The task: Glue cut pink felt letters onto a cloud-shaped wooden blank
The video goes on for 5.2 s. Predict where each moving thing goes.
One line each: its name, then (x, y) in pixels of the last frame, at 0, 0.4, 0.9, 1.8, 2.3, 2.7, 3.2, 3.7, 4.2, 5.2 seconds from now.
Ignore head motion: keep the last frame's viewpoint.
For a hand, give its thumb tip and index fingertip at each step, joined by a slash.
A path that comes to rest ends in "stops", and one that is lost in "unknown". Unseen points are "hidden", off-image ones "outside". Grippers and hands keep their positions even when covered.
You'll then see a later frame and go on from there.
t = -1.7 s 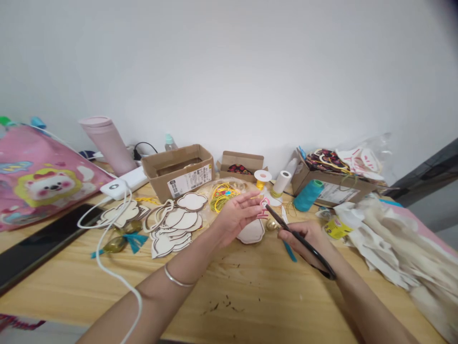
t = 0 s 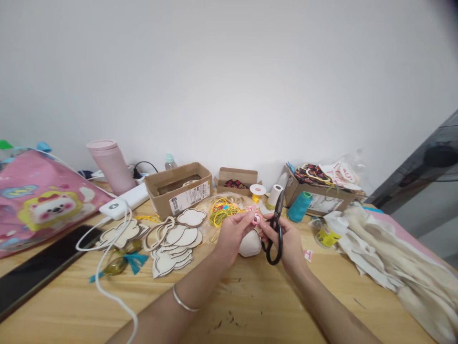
black scissors: (276, 227) (273, 232) (275, 243) (274, 243) (275, 242) (281, 243) (281, 243) (281, 242) (284, 246) (278, 243)
pink felt letters cutout: (254, 216) (242, 206) (244, 206) (243, 204) (244, 205) (246, 207) (247, 209) (247, 210) (247, 213) (247, 209)
left hand: (257, 212)/(261, 219) (248, 206)/(247, 209) (245, 203)/(248, 208) (248, 207)/(247, 203) (249, 209)/(248, 206) (253, 213)/(251, 206) (254, 214)/(250, 206) (254, 216)/(252, 211) (254, 219)/(254, 213) (250, 209)/(252, 209)
right hand: (261, 223)/(265, 217) (271, 229)/(260, 227) (267, 230)/(257, 240) (262, 234)/(258, 247) (261, 234)/(261, 248) (262, 238)/(278, 250) (264, 235)/(280, 250) (262, 241)/(277, 252) (265, 248)/(286, 254) (266, 245)/(271, 249)

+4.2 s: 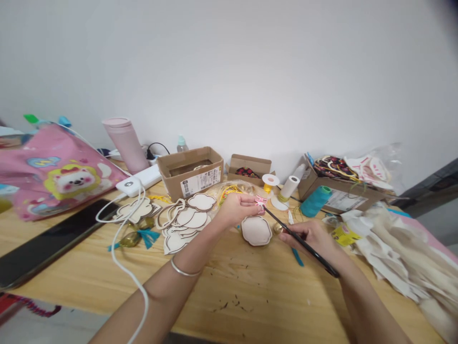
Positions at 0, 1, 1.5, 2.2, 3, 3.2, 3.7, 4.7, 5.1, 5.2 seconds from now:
left hand: (267, 209)/(266, 203) (264, 197)/(265, 198) (262, 196)/(264, 196) (263, 197)/(264, 198) (262, 198)/(265, 200) (264, 198)/(265, 200) (265, 199)/(266, 203) (264, 199)/(265, 202) (261, 196)/(263, 198) (259, 195)/(262, 198)
right hand: (277, 239)/(298, 248) (279, 236)/(281, 241) (284, 232)/(277, 236) (274, 228)/(282, 240) (273, 229)/(279, 240) (274, 228)/(283, 241) (274, 230)/(288, 242) (274, 229)/(293, 241) (275, 240)/(278, 242) (279, 240)/(279, 239)

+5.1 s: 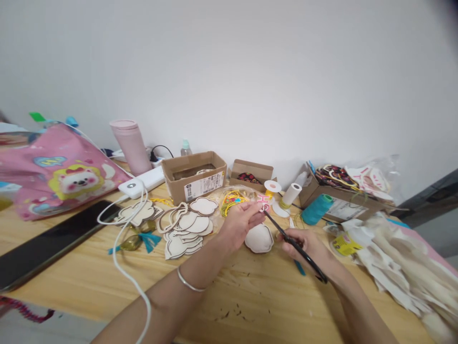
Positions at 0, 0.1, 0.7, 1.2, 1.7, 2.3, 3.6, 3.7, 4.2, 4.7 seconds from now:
black scissors: (292, 243) (295, 244) (303, 228) (304, 226) (305, 231) (300, 245) (292, 242) stops
pink felt letters cutout: (263, 203) (263, 203) (282, 218) (285, 223) (265, 204) stops
left hand: (265, 202)/(266, 205) (263, 201)/(266, 204) (285, 224)/(285, 220) (286, 222)/(288, 225) (267, 206)/(264, 205) stops
right hand: (278, 247)/(281, 249) (283, 247)/(282, 246) (286, 227)/(290, 217) (287, 225)/(290, 216) (299, 228)/(284, 221) (281, 238)/(287, 252) (282, 235)/(291, 248) stops

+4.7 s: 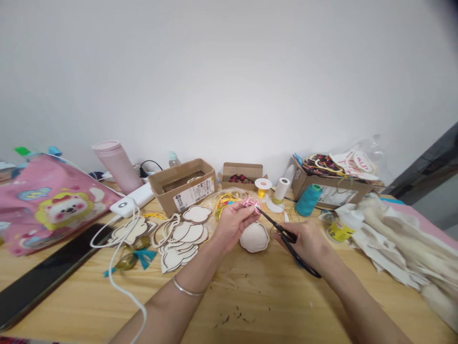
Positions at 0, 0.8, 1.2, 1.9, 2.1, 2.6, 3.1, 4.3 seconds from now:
black scissors: (286, 238) (292, 223) (291, 225) (296, 234) (288, 235) stops
pink felt letters cutout: (253, 204) (269, 218) (271, 226) (252, 205) stops
left hand: (256, 207)/(256, 206) (273, 221)/(272, 217) (275, 224)/(274, 227) (256, 207)/(255, 206) (255, 207)/(255, 204) (257, 208)/(256, 204) stops
right hand: (275, 232)/(284, 244) (277, 216)/(277, 210) (273, 228)/(275, 215) (278, 228)/(277, 226) (275, 232)/(288, 240) (276, 232)/(288, 241) (277, 232)/(287, 238) (274, 232)/(286, 244)

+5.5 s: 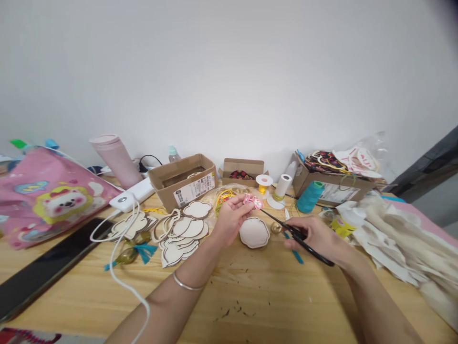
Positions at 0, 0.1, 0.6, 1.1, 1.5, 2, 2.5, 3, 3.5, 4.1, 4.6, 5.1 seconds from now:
black scissors: (295, 235) (299, 232) (293, 235) (293, 236) (296, 238) (298, 241) (300, 243) (299, 245) (306, 230) (292, 222) (354, 253) (347, 254)
pink felt letters cutout: (253, 201) (251, 199) (253, 203) (254, 204) (255, 206) (256, 213) (257, 216) (256, 218) (255, 208) (266, 215) (255, 204) (260, 210)
left hand: (256, 203)/(253, 197) (255, 201)/(253, 196) (257, 204)/(259, 203) (258, 205)/(259, 202) (258, 206)/(259, 204) (261, 213)/(262, 210) (263, 217)/(263, 218) (262, 219)/(263, 220) (258, 208)/(259, 206) (269, 212)/(268, 211) (250, 200)/(251, 200) (262, 207)/(260, 207)
right hand: (283, 241)/(284, 236) (286, 243)/(282, 234) (276, 237)/(281, 244) (276, 237)/(283, 245) (278, 239)/(290, 245) (280, 243)/(294, 249) (282, 244)/(299, 252) (284, 245)/(297, 254) (286, 230)/(292, 232) (276, 219)/(279, 211) (346, 250)/(338, 246) unknown

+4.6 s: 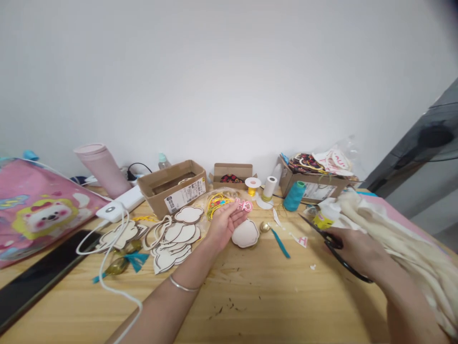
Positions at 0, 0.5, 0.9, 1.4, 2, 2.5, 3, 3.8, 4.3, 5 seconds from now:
pink felt letters cutout: (244, 205) (249, 211) (249, 208) (258, 209) (256, 213) (252, 213) (251, 215) (240, 227) (245, 227) (245, 223)
left hand: (239, 202)/(240, 202) (250, 208)/(249, 208) (244, 205)/(248, 207) (262, 223)/(259, 205) (252, 210)/(255, 209) (250, 212)/(252, 209) (248, 206)/(255, 208) (243, 226)/(239, 221) (238, 240)/(245, 237) (243, 242)/(248, 211)

